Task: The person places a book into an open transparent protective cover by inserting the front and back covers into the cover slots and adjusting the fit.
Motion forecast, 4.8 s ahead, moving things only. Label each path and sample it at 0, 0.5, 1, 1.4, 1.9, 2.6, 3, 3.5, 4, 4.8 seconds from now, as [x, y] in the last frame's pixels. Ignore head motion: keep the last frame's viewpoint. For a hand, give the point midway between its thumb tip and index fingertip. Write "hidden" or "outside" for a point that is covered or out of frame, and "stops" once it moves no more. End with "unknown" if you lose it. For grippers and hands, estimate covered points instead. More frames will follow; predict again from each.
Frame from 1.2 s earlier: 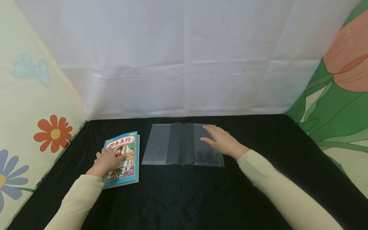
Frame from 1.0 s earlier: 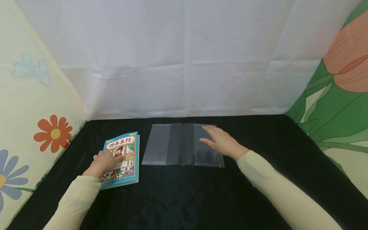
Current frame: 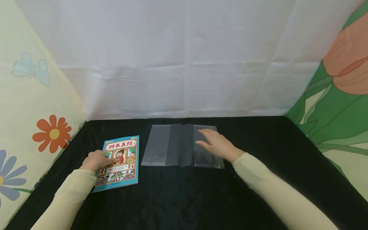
right hand: [206, 137] [202, 138] [196, 138] [188, 139] [178, 144] [168, 152] [163, 155] [157, 165] [152, 171] [141, 169]

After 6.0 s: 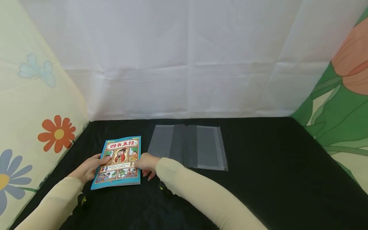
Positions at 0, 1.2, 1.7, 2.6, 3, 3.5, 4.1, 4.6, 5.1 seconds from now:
blue illustrated book: [120, 162] [122, 162] [125, 160] [131, 158] [133, 159] [139, 156] [147, 153] [153, 152] [157, 150]
right hand: [143, 167] [146, 166] [148, 165] [157, 159] [160, 159] [166, 156] [174, 154] [179, 154] [183, 153]

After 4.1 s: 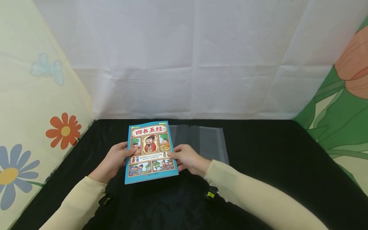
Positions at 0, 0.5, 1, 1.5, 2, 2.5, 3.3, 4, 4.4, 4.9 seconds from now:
blue illustrated book: [150, 151] [157, 151] [160, 149] [167, 149] [172, 147] [175, 147] [183, 147] [187, 147] [190, 148] [195, 148]
left hand: [143, 145] [148, 144] [152, 142] [157, 143] [161, 140] [165, 140] [172, 139] [178, 140] [181, 141] [184, 142]
right hand: [177, 153] [182, 154] [186, 153] [193, 152] [198, 150] [201, 149] [207, 150] [213, 151] [215, 152] [219, 152]

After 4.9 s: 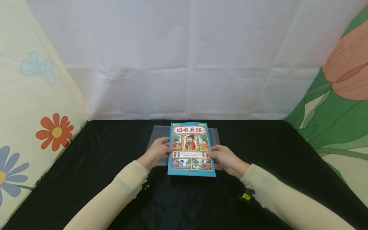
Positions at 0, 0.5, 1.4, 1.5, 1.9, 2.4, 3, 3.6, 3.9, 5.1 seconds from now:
blue illustrated book: [191, 148] [194, 148] [200, 146] stops
left hand: [180, 142] [185, 144] [191, 143] [191, 144] [194, 144] [194, 144] [194, 147] [199, 149] [200, 151] [189, 139]
right hand: [215, 152] [219, 152] [224, 149] [224, 148] [226, 148] [226, 149] stops

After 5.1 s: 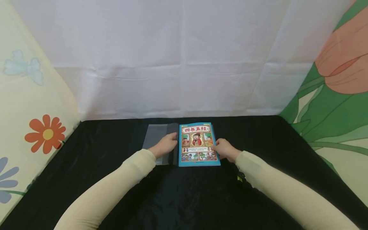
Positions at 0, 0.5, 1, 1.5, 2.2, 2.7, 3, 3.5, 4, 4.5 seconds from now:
left hand: [185, 137] [167, 137] stops
right hand: [220, 147] [220, 147] [220, 148] [220, 147] [219, 147] [219, 143] [216, 133] [211, 122] [204, 122] [194, 130]

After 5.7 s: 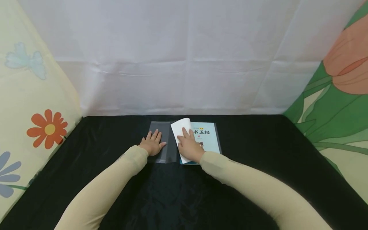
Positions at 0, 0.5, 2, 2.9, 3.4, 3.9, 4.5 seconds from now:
right hand: [185, 140] [183, 145] [176, 141] stops

